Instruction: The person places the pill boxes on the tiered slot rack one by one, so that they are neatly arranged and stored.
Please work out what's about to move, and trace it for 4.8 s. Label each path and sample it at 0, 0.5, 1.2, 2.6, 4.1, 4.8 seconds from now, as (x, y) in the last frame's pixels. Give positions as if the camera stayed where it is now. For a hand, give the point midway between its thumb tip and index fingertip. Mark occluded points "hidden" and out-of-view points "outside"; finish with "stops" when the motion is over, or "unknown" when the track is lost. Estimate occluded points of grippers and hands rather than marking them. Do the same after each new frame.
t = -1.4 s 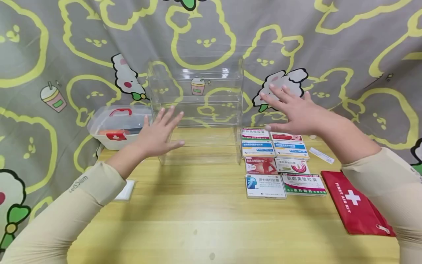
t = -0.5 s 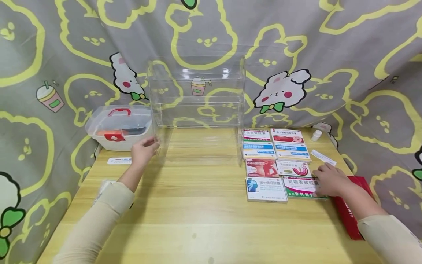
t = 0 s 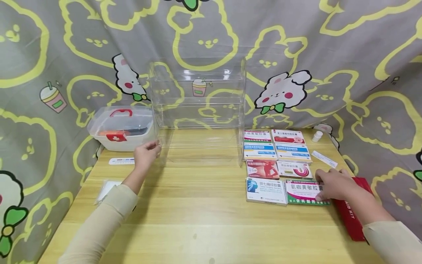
white medicine box with green and magenta bands: (308, 192) (308, 167) (253, 113) (176, 56) (176, 68) (176, 68)
right hand: (318, 192) (333, 165) (280, 103) (193, 45) (193, 65) (235, 125)

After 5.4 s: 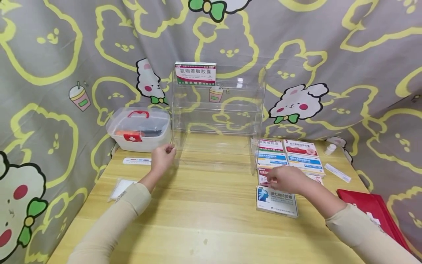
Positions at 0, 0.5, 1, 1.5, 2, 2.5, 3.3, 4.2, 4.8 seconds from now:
white medicine box with blue head picture: (277, 202) (277, 202) (277, 202) (274, 199) (272, 177) (266, 130) (249, 61) (244, 66) (242, 75)
right hand: (271, 187) (278, 203) (280, 203) (281, 194) (287, 171) (287, 120) (270, 53) (264, 54) (261, 62)

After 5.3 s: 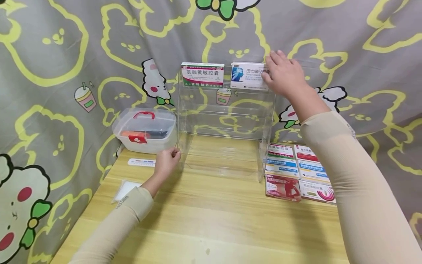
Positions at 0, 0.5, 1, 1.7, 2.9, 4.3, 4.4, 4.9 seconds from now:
white medicine box with pink arc: (317, 191) (317, 191) (317, 191) (317, 191) (320, 194) (322, 134) (315, 128) (270, 97)
right hand: (267, 61) (297, 75) (325, 138) (323, 188) (328, 196) (350, 134) (343, 126) (293, 94)

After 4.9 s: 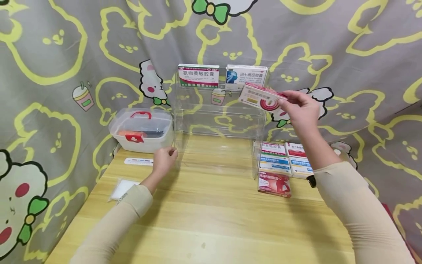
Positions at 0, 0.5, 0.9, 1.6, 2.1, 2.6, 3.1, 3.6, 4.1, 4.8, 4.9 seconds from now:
white medicine box with pink arc: (262, 98) (219, 93) (204, 92) (195, 101) stops
right hand: (282, 95) (235, 88) (218, 87) (208, 92) (210, 94) (222, 93) (254, 152) (283, 190) (286, 189) (287, 190) (287, 192)

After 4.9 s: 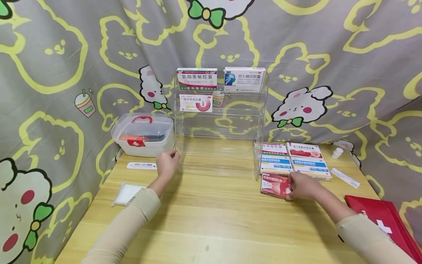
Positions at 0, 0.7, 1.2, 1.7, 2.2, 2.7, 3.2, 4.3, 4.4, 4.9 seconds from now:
red medicine box: (276, 186) (281, 186) (281, 150) (251, 102) (232, 91) (234, 99) stops
right hand: (289, 192) (294, 178) (305, 144) (278, 91) (253, 81) (254, 90) (254, 93) (259, 88) (268, 87) (305, 123)

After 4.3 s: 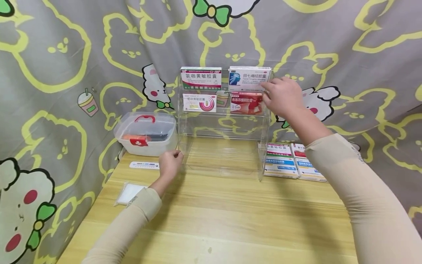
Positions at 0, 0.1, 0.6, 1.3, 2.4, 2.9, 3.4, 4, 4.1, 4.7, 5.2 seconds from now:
white medicine box with blue and orange stripes: (311, 169) (311, 169) (311, 169) (315, 167) (317, 172) (325, 164) (326, 141) (271, 121) (254, 120) (209, 113) (197, 118)
right hand: (265, 88) (274, 88) (311, 125) (320, 166) (328, 174) (343, 159) (349, 132) (298, 101) (285, 102) (230, 103) (216, 108)

